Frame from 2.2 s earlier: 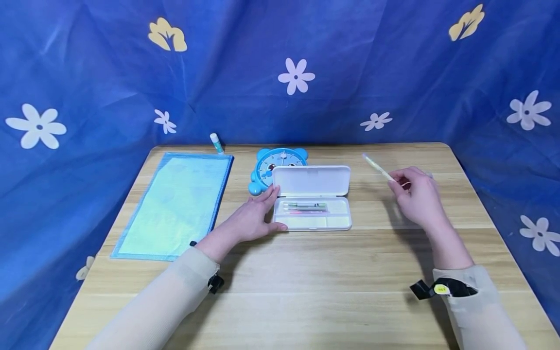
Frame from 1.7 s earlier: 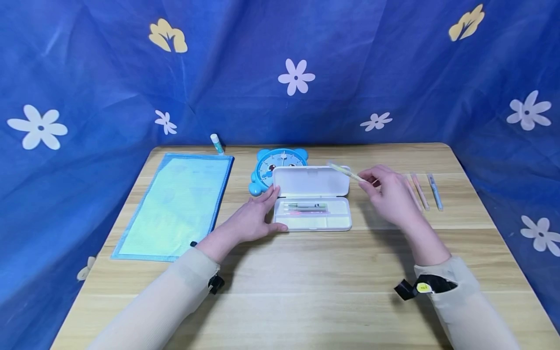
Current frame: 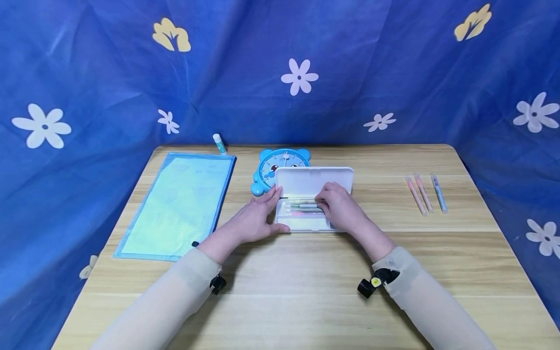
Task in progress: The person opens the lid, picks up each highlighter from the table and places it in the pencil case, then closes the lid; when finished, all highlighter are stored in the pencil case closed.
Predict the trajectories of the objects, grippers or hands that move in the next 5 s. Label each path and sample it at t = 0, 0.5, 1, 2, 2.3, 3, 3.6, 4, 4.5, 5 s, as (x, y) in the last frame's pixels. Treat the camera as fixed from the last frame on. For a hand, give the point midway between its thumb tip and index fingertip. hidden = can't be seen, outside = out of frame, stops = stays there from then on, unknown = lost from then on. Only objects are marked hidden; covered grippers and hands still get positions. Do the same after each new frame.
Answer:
orange highlighter: (417, 196) (417, 196) (417, 196) (416, 195) (416, 194) (411, 197) (385, 182) (355, 183) (315, 206) (302, 223)
right hand: (302, 203) (303, 204) (318, 196) (396, 187) (406, 196) (401, 205) (379, 189) (350, 189) (311, 210) (298, 223)

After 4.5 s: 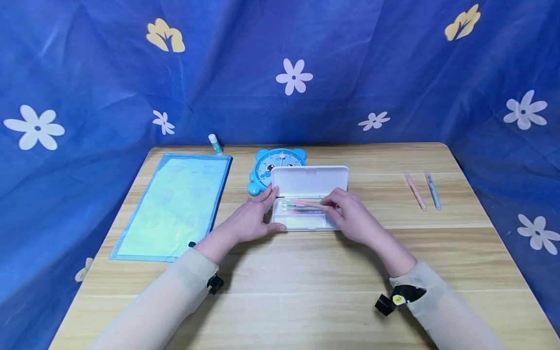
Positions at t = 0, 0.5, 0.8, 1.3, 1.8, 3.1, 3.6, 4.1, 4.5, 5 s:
orange highlighter: (311, 204) (298, 222) (298, 226) stops
pink highlighter: (416, 193) (416, 193) (416, 193) (416, 193) hidden (399, 173) (370, 167) (338, 177) (322, 194) (300, 213)
right hand: (308, 208) (294, 222) (294, 224) (325, 203) (391, 184) (394, 181) (366, 174) (336, 184) (314, 198) (296, 214)

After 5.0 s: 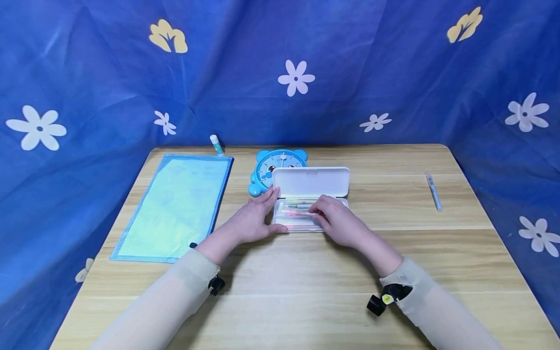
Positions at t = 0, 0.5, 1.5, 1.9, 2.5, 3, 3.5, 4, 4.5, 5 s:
blue highlighter: (435, 193) (435, 193) (435, 193) (435, 193) (434, 192) (434, 192) (427, 190) (410, 176) (380, 173) (339, 188)
right hand: (297, 215) (292, 223) (301, 218) (338, 198) (409, 183) (423, 197) (418, 198) (401, 183) (372, 181) (333, 194)

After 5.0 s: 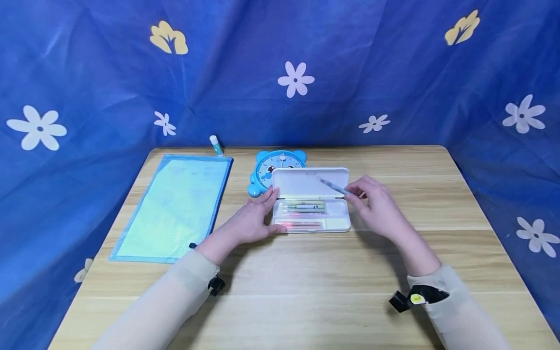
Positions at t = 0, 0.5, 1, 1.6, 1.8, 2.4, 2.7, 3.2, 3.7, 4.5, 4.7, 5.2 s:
blue highlighter: (338, 189) (307, 208) (299, 218) stops
right hand: (332, 194) (302, 211) (292, 219) (293, 220) (293, 220) (307, 201) (324, 179) (334, 169) (330, 177) (329, 180) (329, 181) (331, 188)

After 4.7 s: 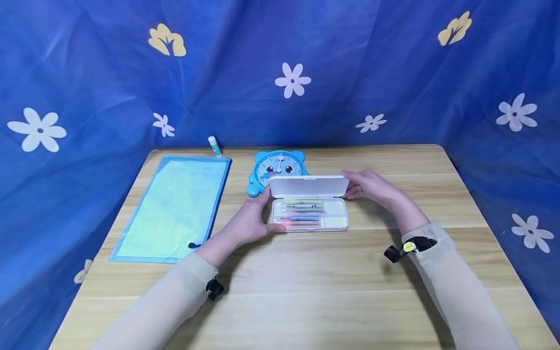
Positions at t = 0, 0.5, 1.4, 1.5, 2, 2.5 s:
white pencil case with hinged lid: (309, 201) (310, 207) (310, 212) stops
right hand: (326, 180) (329, 187) (327, 200) (327, 202) (327, 208) (325, 211)

